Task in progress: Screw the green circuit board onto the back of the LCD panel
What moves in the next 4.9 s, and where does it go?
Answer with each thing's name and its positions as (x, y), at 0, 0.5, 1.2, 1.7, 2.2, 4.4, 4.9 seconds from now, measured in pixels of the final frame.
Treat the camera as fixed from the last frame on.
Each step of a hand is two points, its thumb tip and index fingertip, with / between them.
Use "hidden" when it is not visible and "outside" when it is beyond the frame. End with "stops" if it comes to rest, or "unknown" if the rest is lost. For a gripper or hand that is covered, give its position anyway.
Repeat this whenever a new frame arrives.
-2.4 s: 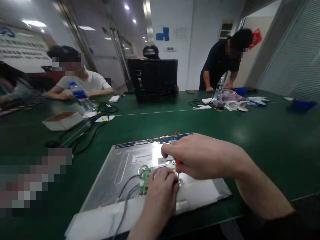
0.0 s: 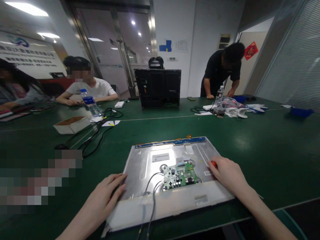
silver LCD panel: (175, 177) (206, 168) (226, 161) (232, 160) (241, 156) hidden hidden
orange-handled screwdriver: (214, 164) (225, 155) (242, 152) (249, 151) (249, 141) hidden hidden
left hand: (124, 185)/(129, 179) (162, 180)/(165, 169) (189, 169)/(187, 159) (197, 166)/(193, 156) (211, 163)/(203, 153) (227, 167)/(223, 164) (231, 214)/(225, 201)
right hand: (210, 162)/(213, 170) (217, 154)/(222, 159) (237, 153)/(238, 156) (244, 150)/(243, 151) (240, 141)/(244, 144) unknown

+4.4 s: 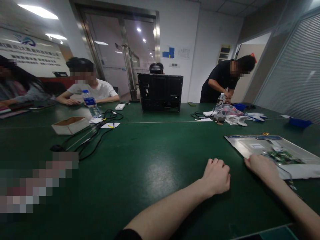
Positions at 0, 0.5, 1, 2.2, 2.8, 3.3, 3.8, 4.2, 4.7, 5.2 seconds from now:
silver LCD panel: hidden hidden (281, 153) (189, 192) (157, 199) stops
orange-handled screwdriver: hidden hidden hidden outside (215, 196) (196, 181) (207, 173) (193, 174) (197, 171) (196, 171)
left hand: (232, 176)/(227, 173) (239, 230)/(231, 215) (231, 220)/(224, 208) (153, 176)/(153, 163) (122, 182)/(128, 167) (131, 172)/(134, 167) (132, 186)/(132, 187) (126, 207)/(127, 204) (139, 179)/(137, 183) (137, 176)/(138, 178)

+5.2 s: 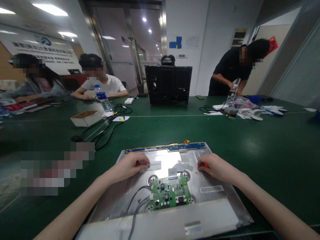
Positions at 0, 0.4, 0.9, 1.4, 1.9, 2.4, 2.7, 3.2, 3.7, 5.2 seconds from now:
green circuit board: (170, 192) (170, 192) (170, 192) (170, 192) (170, 192) (168, 186) (166, 171) (167, 181) (171, 191) (170, 192)
orange-handled screwdriver: (206, 165) (190, 157) (186, 158) (182, 158) (219, 166) (202, 170) (192, 172) hidden hidden (234, 154)
left hand: (148, 166)/(148, 168) (143, 182)/(142, 184) (140, 208)/(142, 203) (147, 173)/(147, 177) (146, 168)/(148, 167) (149, 181)/(156, 182) (154, 178)/(150, 185) (153, 178)/(154, 182) (153, 181)/(154, 183) (149, 164)/(150, 163)
right hand: (200, 168)/(199, 171) (185, 162)/(183, 164) (154, 165)/(151, 165) (176, 161)/(172, 161) (192, 183)/(181, 176) (187, 185)/(182, 183) (183, 170)/(182, 173) (188, 178)/(178, 178) (194, 194)/(181, 175) (223, 146)/(223, 144)

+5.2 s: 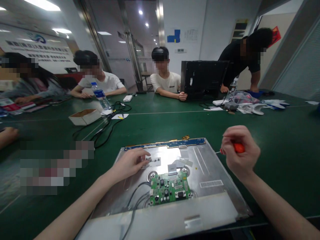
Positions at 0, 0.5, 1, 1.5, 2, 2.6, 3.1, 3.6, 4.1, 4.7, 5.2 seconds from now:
orange-handled screwdriver: (233, 149) (217, 154) (206, 152) (190, 150) (183, 150) (165, 138) (160, 141) (153, 151) (150, 152) (148, 154) (148, 156)
small black screw: (150, 160) (150, 160) (145, 160) (153, 173) (154, 177) (154, 177) (154, 177) (154, 177) hidden hidden hidden
left hand: (148, 161)/(149, 160) (147, 161)/(147, 163) (146, 160)/(143, 163) (152, 172)/(152, 176) (154, 178)/(153, 179) (155, 179)/(153, 182) (153, 179)/(152, 179) (152, 178)/(153, 180) (152, 178)/(153, 180) (152, 178)/(154, 177) (152, 178)/(151, 179)
right hand: (222, 141)/(221, 139) (218, 142)/(218, 136) (206, 132)/(205, 140) (195, 136)/(194, 146) (192, 139)/(191, 146) (168, 136)/(172, 133) (152, 142)/(155, 135) (146, 160)/(144, 146) (142, 161)/(140, 148) (141, 162)/(139, 148) (146, 165)/(139, 150)

